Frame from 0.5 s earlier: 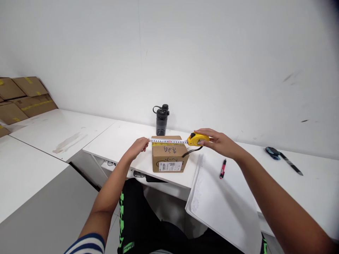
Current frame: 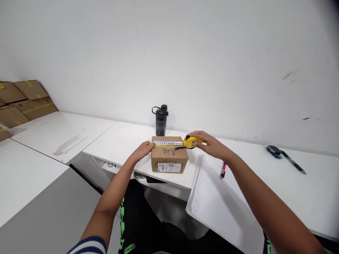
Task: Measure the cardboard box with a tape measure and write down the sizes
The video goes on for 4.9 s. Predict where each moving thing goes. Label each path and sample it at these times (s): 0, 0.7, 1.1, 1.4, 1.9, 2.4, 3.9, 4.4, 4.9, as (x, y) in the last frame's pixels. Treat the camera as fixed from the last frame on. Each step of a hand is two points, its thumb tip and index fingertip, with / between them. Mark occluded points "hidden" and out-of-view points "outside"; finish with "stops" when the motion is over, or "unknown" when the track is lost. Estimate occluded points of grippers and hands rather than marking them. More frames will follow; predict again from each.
yellow tape measure: (192, 142) (202, 153) (193, 195) (202, 199) (206, 179) stops
red and black pen: (224, 169) (224, 169) (224, 169) (224, 169) (227, 156) (223, 158) stops
left hand: (156, 142)/(151, 148) (148, 154)/(146, 162) (195, 206)/(194, 184) (207, 205)/(199, 197) (210, 178)/(204, 177) stops
right hand: (194, 142)/(187, 136) (207, 164)/(201, 149) (205, 205)/(201, 186) (236, 170)/(227, 161) (216, 149)/(213, 153) (209, 153)/(210, 162) stops

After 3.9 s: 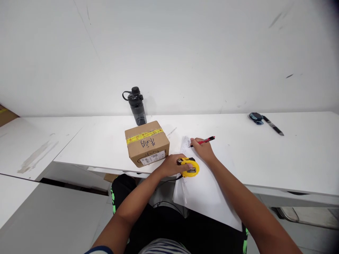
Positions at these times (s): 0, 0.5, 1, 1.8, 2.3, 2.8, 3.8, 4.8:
yellow tape measure: (190, 167) (189, 168) (189, 167) (186, 178) (166, 172) (154, 189) (162, 150) (167, 152)
red and black pen: (203, 142) (204, 141) (204, 141) (184, 150) (178, 157) (158, 180) stops
left hand: (193, 167)/(188, 165) (192, 166)/(189, 164) (192, 166)/(188, 165) (193, 189)/(186, 170) (179, 200)/(164, 159) (138, 198)/(143, 193) (120, 144)/(120, 149) (120, 144)/(122, 151)
right hand: (192, 139)/(192, 146) (192, 139)/(192, 146) (193, 139)/(193, 146) (188, 144)/(184, 139) (188, 184)/(160, 156) (146, 207)/(157, 173) (162, 158)/(166, 139) (168, 159)/(174, 149)

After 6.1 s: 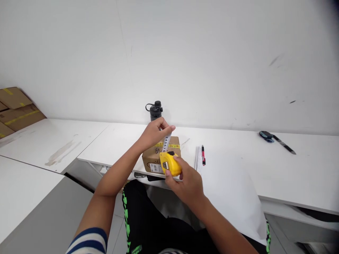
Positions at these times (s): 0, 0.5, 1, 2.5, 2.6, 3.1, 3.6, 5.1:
small cardboard box with yellow tape: (160, 155) (161, 155) (153, 154) (166, 156) (166, 156) (166, 156) (167, 156) (171, 143)
yellow tape measure: (170, 164) (201, 159) (184, 149) (189, 148) (190, 149) (190, 150) (190, 150) (199, 203)
left hand: (174, 127)/(167, 132) (172, 151)/(168, 139) (131, 153)/(137, 144) (148, 148)/(149, 141) (148, 148)/(149, 141) (148, 148)/(149, 141) (148, 149)/(149, 142) (162, 139)/(152, 132)
right hand: (169, 170)/(173, 156) (206, 163)/(210, 157) (184, 144)/(188, 140) (186, 152)/(183, 142) (187, 153)/(184, 143) (188, 155)/(186, 145) (187, 154)/(185, 144) (208, 197)/(195, 186)

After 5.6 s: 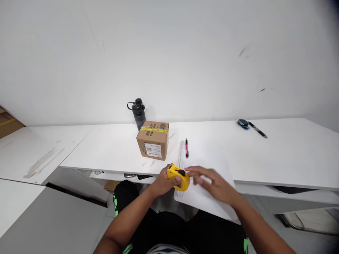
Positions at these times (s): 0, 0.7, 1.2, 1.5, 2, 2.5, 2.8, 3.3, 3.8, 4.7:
yellow tape measure: (179, 178) (182, 167) (184, 168) (183, 168) (183, 167) (183, 167) (183, 168) (183, 167) (184, 167) (178, 168)
red and black pen: (186, 147) (199, 140) (200, 146) (200, 146) (200, 146) (200, 146) (201, 146) (201, 146) (202, 145) (183, 146)
left hand: (184, 176)/(182, 173) (190, 169)/(186, 165) (190, 169)/(187, 164) (190, 170)/(187, 164) (190, 169)/(187, 165) (190, 170)/(186, 164) (190, 169)/(186, 164) (190, 169)/(186, 164) (190, 169)/(186, 164) (185, 171)/(180, 164)
right hand: (192, 177)/(183, 169) (193, 137)/(192, 141) (187, 143)/(190, 150) (187, 144)/(188, 150) (189, 143)/(189, 150) (189, 143)/(190, 149) (189, 143)/(190, 150) (189, 143)/(190, 150) (190, 144)/(191, 150) (188, 152)/(185, 143)

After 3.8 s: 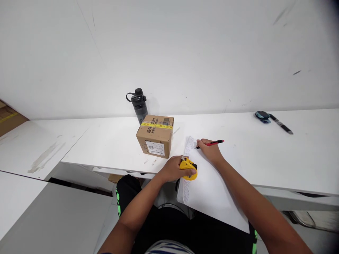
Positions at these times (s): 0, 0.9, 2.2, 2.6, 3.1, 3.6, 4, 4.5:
small cardboard box with yellow tape: (155, 136) (155, 136) (160, 144) (160, 139) (159, 140) (161, 143) (164, 146) (165, 144)
yellow tape measure: (189, 169) (183, 170) (147, 124) (179, 126) (165, 124) (139, 123) (153, 121) (152, 120)
red and black pen: (210, 143) (189, 146) (178, 166) stops
left hand: (197, 172)/(191, 164) (191, 174)/(185, 165) (143, 136)/(140, 127) stops
right hand: (197, 141)/(197, 148) (194, 152)/(191, 141) (146, 129)/(143, 120) (178, 132)/(173, 123) (163, 130)/(161, 118) (137, 129)/(138, 118) (145, 120)/(151, 104) (146, 121)/(150, 108)

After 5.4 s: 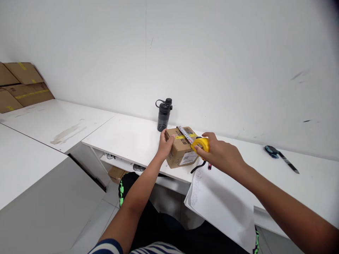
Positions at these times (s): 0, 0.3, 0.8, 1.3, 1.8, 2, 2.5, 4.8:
small cardboard box with yellow tape: (182, 147) (182, 147) (181, 147) (181, 148) (183, 148) (183, 147) (183, 147) (174, 151)
yellow tape measure: (201, 145) (201, 147) (202, 150) (202, 147) (184, 125) (184, 123) (204, 132) (170, 129)
left hand: (173, 135)/(167, 129) (173, 135)/(167, 129) (173, 135)/(167, 129) (173, 135)/(167, 129) (173, 135)/(167, 129) (173, 136)/(167, 129) (171, 135)/(166, 129) (167, 140)/(162, 131)
right hand: (196, 145)/(202, 139) (197, 148)/(203, 141) (198, 151)/(204, 144) (197, 147)/(205, 140) (180, 125)/(188, 119) (182, 121)/(190, 114) (203, 128)/(207, 125) (170, 133)/(167, 123)

